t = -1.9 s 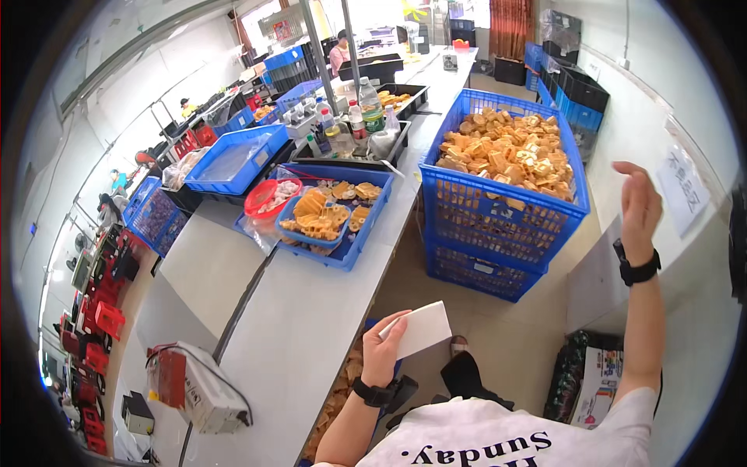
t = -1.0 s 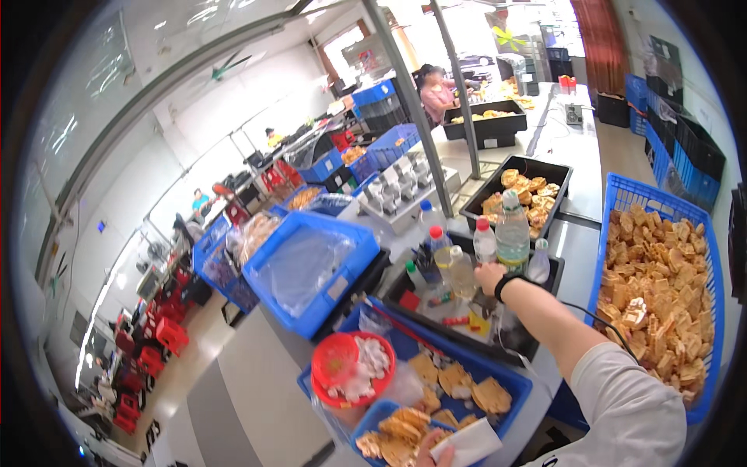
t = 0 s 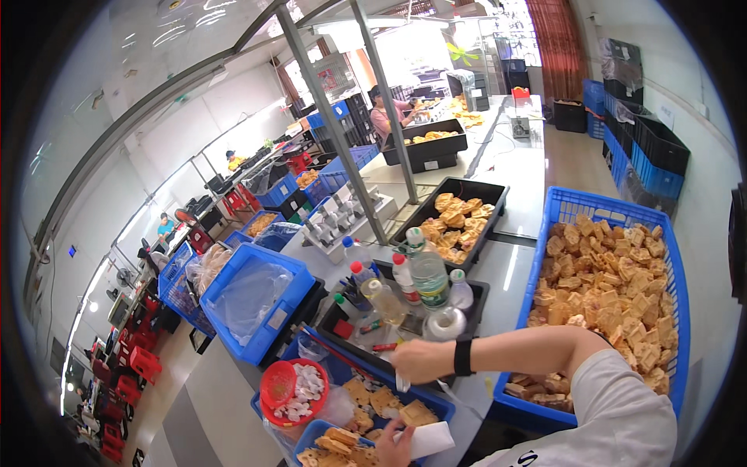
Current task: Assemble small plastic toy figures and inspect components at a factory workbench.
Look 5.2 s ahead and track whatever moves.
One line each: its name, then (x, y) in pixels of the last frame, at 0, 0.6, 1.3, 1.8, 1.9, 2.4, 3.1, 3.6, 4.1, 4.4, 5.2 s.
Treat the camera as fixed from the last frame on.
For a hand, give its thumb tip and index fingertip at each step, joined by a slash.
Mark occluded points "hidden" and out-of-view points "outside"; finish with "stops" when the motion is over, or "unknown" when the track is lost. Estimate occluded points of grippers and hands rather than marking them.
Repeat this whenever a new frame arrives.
white folded tissue: (430, 440) outside outside outside outside outside (478, 466) (442, 444) stops
small clear bottle: (403, 381) (473, 447) outside (447, 466) (448, 458) (441, 453) (451, 440) (474, 424) (466, 444) (464, 442) (472, 435)
small black bottle cap: hidden hidden hidden hidden (449, 460) (474, 429) (486, 423) (494, 419) hidden hidden hidden
left hand: (411, 428)/(402, 418) (478, 454)/(475, 446) outside/(447, 456) outside/(451, 456) outside/(452, 454) (451, 465)/(449, 453) (458, 449)/(449, 436) (438, 452)/(432, 440) (426, 451)/(436, 438) stops
right hand: (407, 375)/(409, 370) (472, 440)/(471, 436) outside/(438, 459) outside (450, 464)/(443, 460) (474, 423)/(468, 426) (453, 450)/(442, 440) (475, 435)/(469, 420) (465, 454)/(458, 440) (465, 449)/(461, 437) (474, 441)/(471, 431)

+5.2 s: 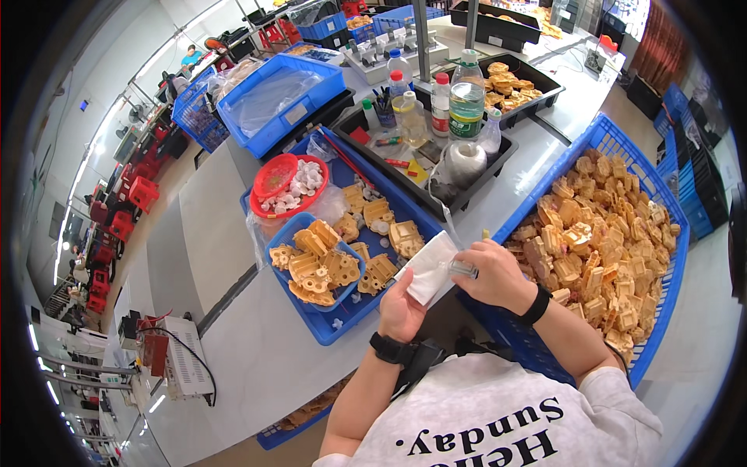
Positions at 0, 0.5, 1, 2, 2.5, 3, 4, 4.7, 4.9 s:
white folded tissue: (430, 267) (431, 271) (429, 265) (454, 296) (466, 309) (467, 305) (455, 306) (405, 302) (390, 326)
small clear bottle: (462, 269) (461, 266) (469, 250) (436, 269) (447, 280) (447, 277) (433, 279) (431, 145) hidden
left hand: (405, 268)/(422, 258) (411, 270)/(427, 262) (402, 270)/(420, 259) (431, 282)/(447, 265) (445, 293)/(457, 276) (448, 289)/(457, 272) (434, 290)/(442, 273) (387, 302)/(396, 294) (366, 344)/(371, 323)
right hand: (461, 276)/(462, 264) (460, 274)/(462, 263) (466, 260)/(470, 246) (461, 281)/(457, 264) (464, 265)/(463, 257) (461, 266)/(446, 258) (443, 274)/(440, 265) (440, 144)/(439, 141) (438, 133)/(437, 133)

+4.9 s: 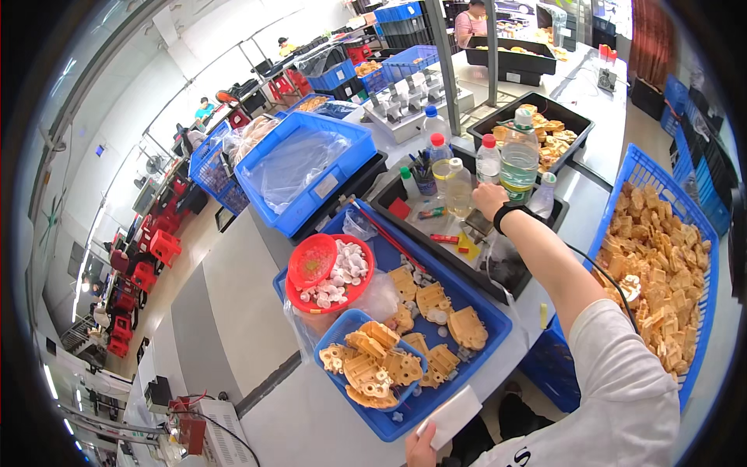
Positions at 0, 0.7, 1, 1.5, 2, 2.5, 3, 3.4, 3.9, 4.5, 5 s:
white folded tissue: (453, 417) (439, 393) (494, 357) (621, 450) hidden hidden hidden hidden hidden hidden (718, 291)
left hand: (429, 436)/(432, 416) (412, 405)/(418, 392) (466, 361)/(481, 349) (604, 433)/(607, 415) unknown
right hand: (482, 200)/(480, 200) (475, 220)/(477, 219) (539, 333)/(527, 350) (638, 452)/(635, 452) unknown

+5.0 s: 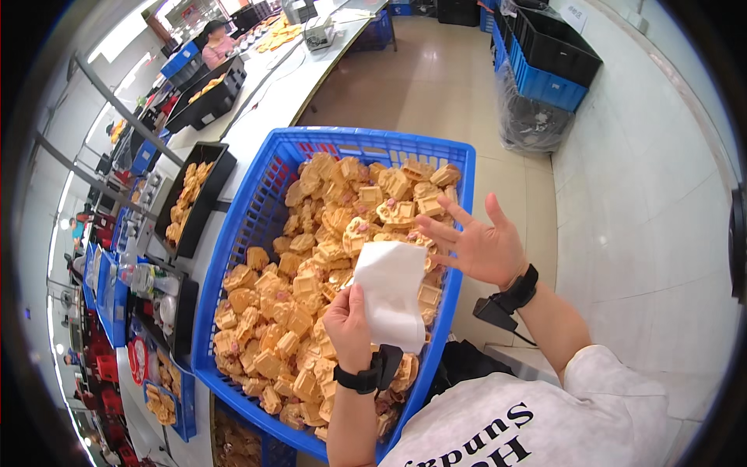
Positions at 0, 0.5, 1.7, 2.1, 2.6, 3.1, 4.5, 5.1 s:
white folded tissue: (391, 293) (412, 218) (553, 86) (518, 39) (488, 15) (453, 2) outside outside
left hand: (360, 288)/(372, 286) (428, 254)/(424, 238) (529, 72)/(535, 72) (504, 31)/(500, 33) (477, 12)/(480, 11) (450, 2)/(443, 1) outside outside
right hand: (490, 194)/(439, 198) (448, 199)/(416, 195) (563, 75)/(554, 73) (523, 39)/(519, 42) (498, 15)/(492, 14) (460, 0)/(457, 0) outside outside

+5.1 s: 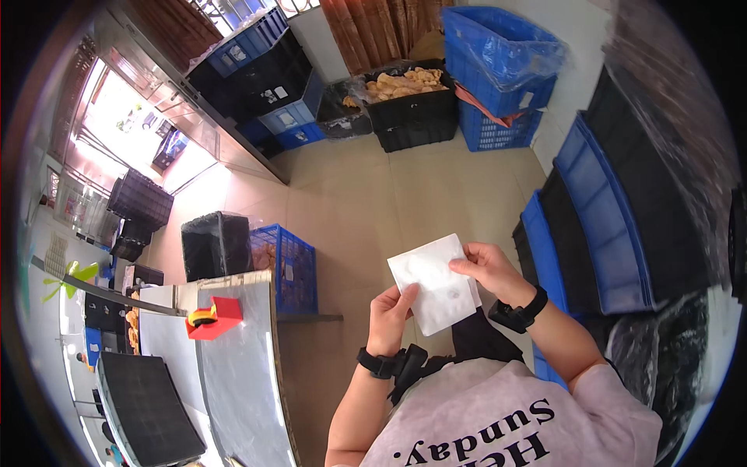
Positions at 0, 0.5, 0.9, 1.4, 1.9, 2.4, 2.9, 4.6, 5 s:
white folded tissue: (434, 284) (382, 147) (332, 121) (294, 108) (278, 86) (232, 113) (201, 141) hidden (129, 162)
light blue face mask: hidden hidden hidden hidden hidden hidden hidden (146, 136) (130, 171)
left hand: (415, 289)/(422, 284) (368, 175)/(379, 169) (324, 137)/(327, 138) (287, 117)/(274, 120) (268, 99)/(264, 95) (221, 126)/(229, 122) (193, 147)/(189, 151) (145, 147)/(149, 141) (130, 179)/(131, 176)
right hand: (454, 259)/(447, 257) (405, 136)/(400, 135) (348, 111)/(345, 112) (304, 100)/(304, 99) (284, 79)/(278, 72) (240, 104)/(234, 101) (205, 133)/(205, 140) unknown

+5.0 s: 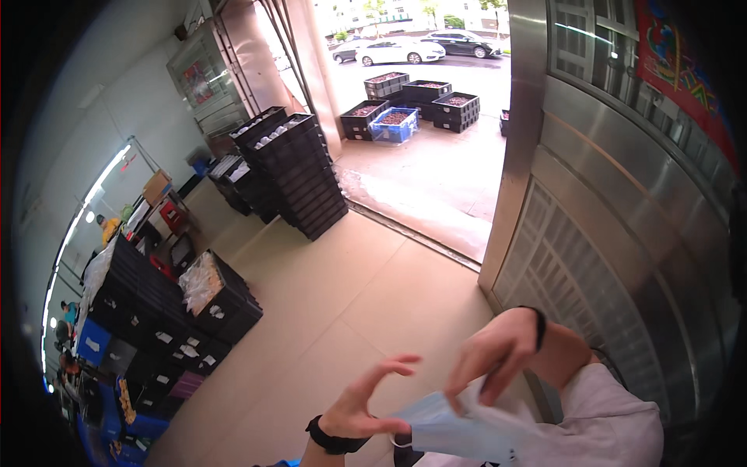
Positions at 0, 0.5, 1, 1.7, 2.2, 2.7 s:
white folded tissue: (504, 417) (301, 302) (252, 233) (198, 280) (152, 327) (104, 346)
light blue face mask: (453, 430) (305, 351) (261, 311) (196, 282) (152, 328) (103, 346)
left hand: (411, 421)/(409, 372) (300, 335)/(312, 332) (248, 310)/(260, 306) (190, 287)/(199, 287) (155, 336)/(157, 332) (105, 360)/(103, 362)
right hand: (492, 407)/(479, 414) (281, 287)/(291, 298) (245, 219)/(248, 228) (191, 274)/(200, 270) (145, 317)/(138, 307) (103, 334)/(100, 333)

